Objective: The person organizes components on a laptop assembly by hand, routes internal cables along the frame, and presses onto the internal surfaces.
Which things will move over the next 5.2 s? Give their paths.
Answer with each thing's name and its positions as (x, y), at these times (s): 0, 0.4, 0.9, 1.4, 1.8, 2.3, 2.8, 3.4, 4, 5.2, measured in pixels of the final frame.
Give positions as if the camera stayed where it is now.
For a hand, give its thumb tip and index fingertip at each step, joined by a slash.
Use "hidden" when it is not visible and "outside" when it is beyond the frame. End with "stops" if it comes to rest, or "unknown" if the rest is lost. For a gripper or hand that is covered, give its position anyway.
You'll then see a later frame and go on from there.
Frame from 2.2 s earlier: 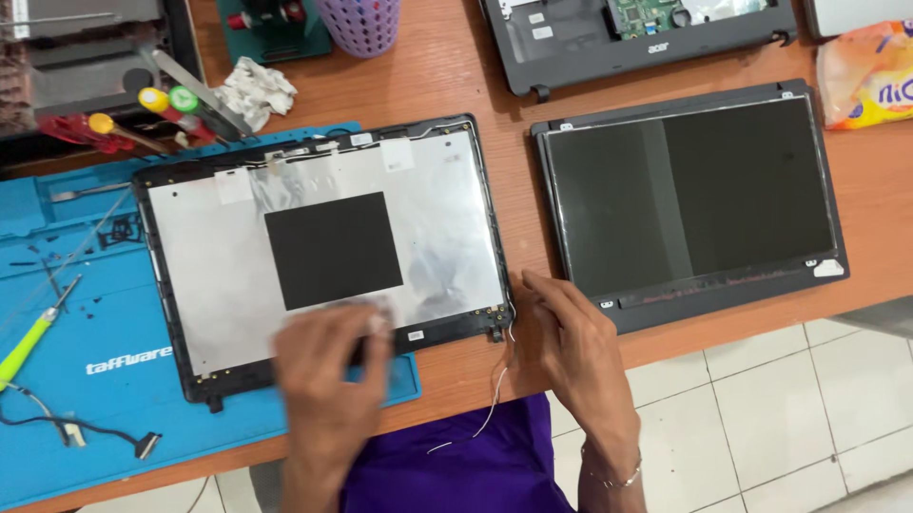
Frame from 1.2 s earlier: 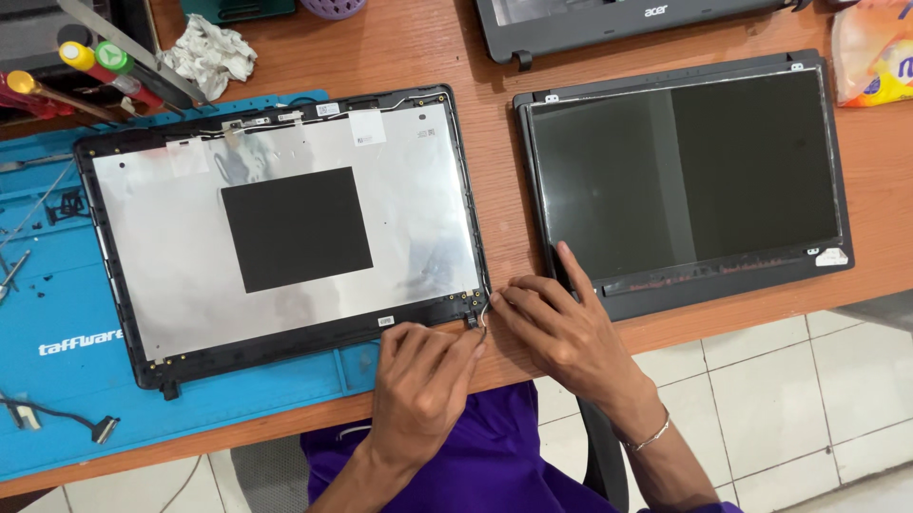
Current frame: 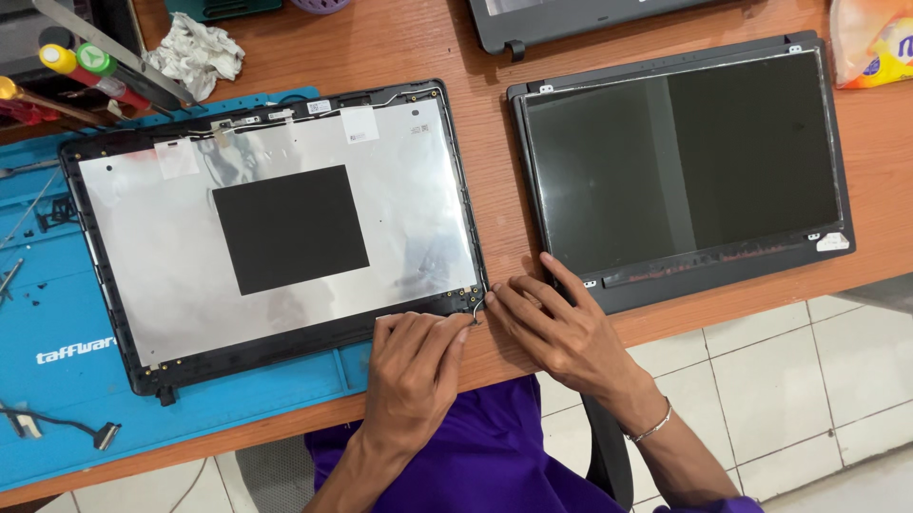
thin white antenna cable: (456, 318) (457, 310) (425, 304) (423, 302) (423, 300) (422, 300) (421, 297) (425, 290) (426, 301) (431, 307)
left hand: (463, 332)/(466, 317) (456, 327)/(460, 308) (450, 329)/(453, 313) (446, 324)/(449, 306) (444, 326)/(449, 307) (447, 326)/(451, 306) (446, 322)/(449, 304) (451, 313)/(452, 294) (455, 291)/(460, 277) (446, 308)/(457, 294)

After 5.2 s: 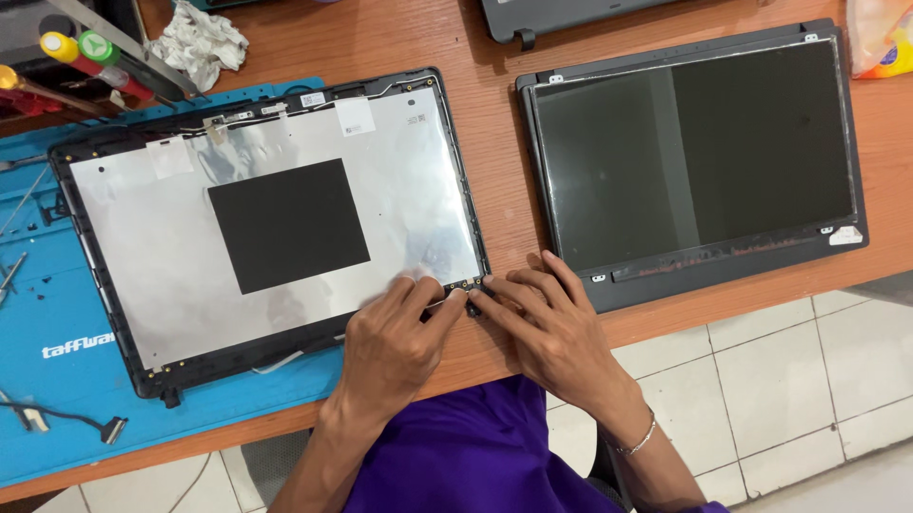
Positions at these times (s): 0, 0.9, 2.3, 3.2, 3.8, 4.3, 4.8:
thin white antenna cable: (432, 304) (426, 308) (430, 295) (422, 279) (415, 288) (411, 282) (411, 282)
left hand: (447, 305)/(458, 290) (439, 294)/(450, 279) (442, 298)/(452, 282) (432, 311)/(448, 290) (428, 323)/(449, 296) (426, 311)/(438, 292) (432, 297)/(441, 281)

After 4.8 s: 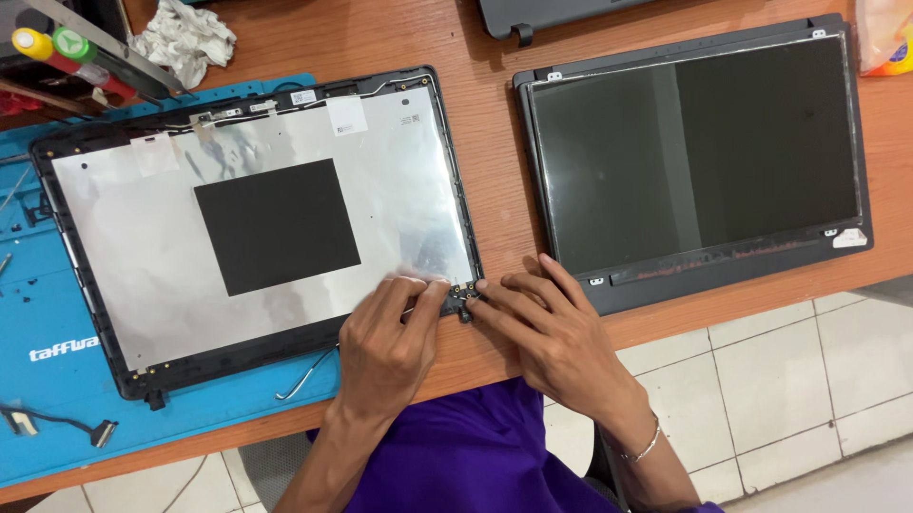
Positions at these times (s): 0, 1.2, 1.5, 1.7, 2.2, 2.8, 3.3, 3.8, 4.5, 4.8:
thin white antenna cable: (411, 281) (403, 353) (395, 354) (395, 354) (341, 392) (339, 395) (334, 400) (370, 306) (400, 329) (389, 295)
left hand: (432, 296)/(441, 280) (439, 335)/(440, 320) (439, 326)/(435, 316) (438, 326)/(434, 318) (449, 336)/(445, 326) (447, 342)/(444, 330) (446, 339)/(442, 329) (442, 316)/(435, 305) (441, 316)/(437, 305) (433, 318)/(444, 298)

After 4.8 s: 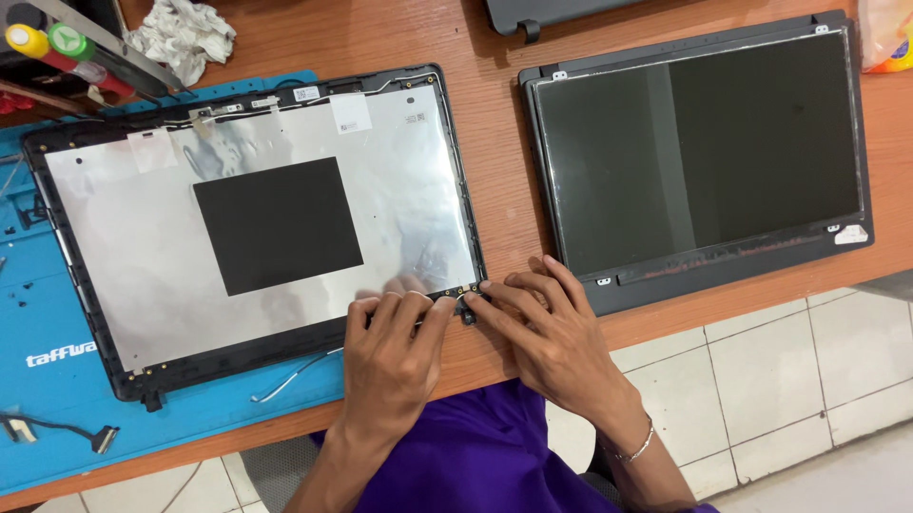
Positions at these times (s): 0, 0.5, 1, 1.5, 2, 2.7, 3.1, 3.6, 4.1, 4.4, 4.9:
thin white antenna cable: (391, 295) (395, 282) (400, 288) (394, 294) (391, 291) (375, 287) (377, 291) (383, 292) (347, 366) (352, 373) (338, 372)

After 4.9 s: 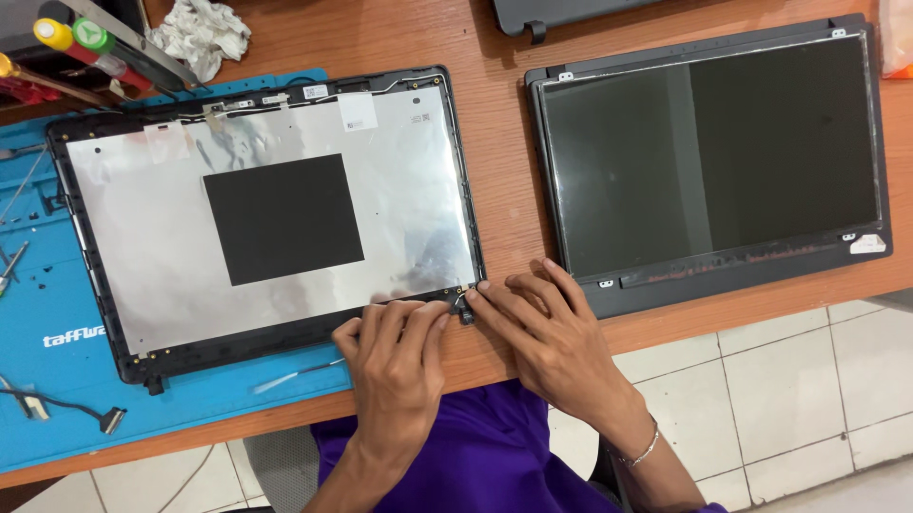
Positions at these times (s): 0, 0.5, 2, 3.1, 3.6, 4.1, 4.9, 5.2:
thin white antenna cable: (341, 362) (353, 359) (401, 358) (431, 332) (432, 331) (420, 338) (389, 352) (397, 371)
left hand: (446, 320)/(444, 307) (454, 318)/(450, 309) (449, 341)/(452, 320) (395, 357)/(416, 328) (395, 354)/(414, 328) (368, 363)/(385, 345) (312, 395)/(315, 379) (265, 395)/(254, 376)
right hand: (508, 329)/(472, 292) (511, 328)/(480, 301) (498, 329)/(479, 302) (484, 342)/(464, 319) (484, 339)/(463, 316) (478, 344)/(456, 320) (471, 368)/(438, 340) (460, 373)/(426, 351)

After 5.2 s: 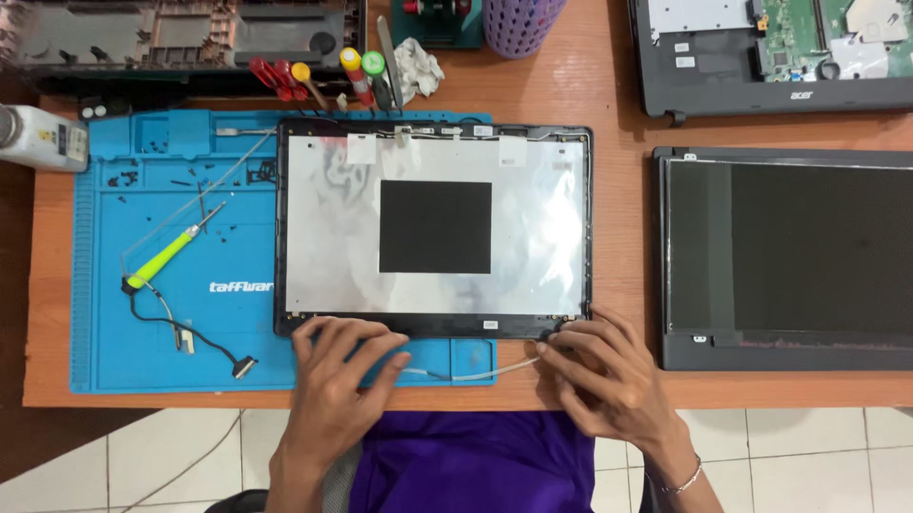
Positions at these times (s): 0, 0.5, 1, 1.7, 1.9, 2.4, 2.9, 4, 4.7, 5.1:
thin white antenna cable: (478, 376) (516, 401) stops
left hand: (403, 360)/(399, 342) (298, 277)/(264, 238) (301, 271)/(281, 242) (432, 223)/(389, 167) (490, 205)/(457, 143) (516, 207)/(499, 148) (544, 281)/(541, 212) (589, 342)/(593, 278) (519, 337)/(496, 273) (394, 322)/(350, 273)
right hand: (562, 378)/(541, 352) (597, 281)/(626, 225) (589, 272)/(622, 218) (599, 268)/(620, 220) (600, 267)/(620, 219) (602, 263)/(619, 217) (612, 261)/(626, 214) (692, 246)/(646, 212) (603, 263)/(625, 216) (603, 266)/(623, 223)

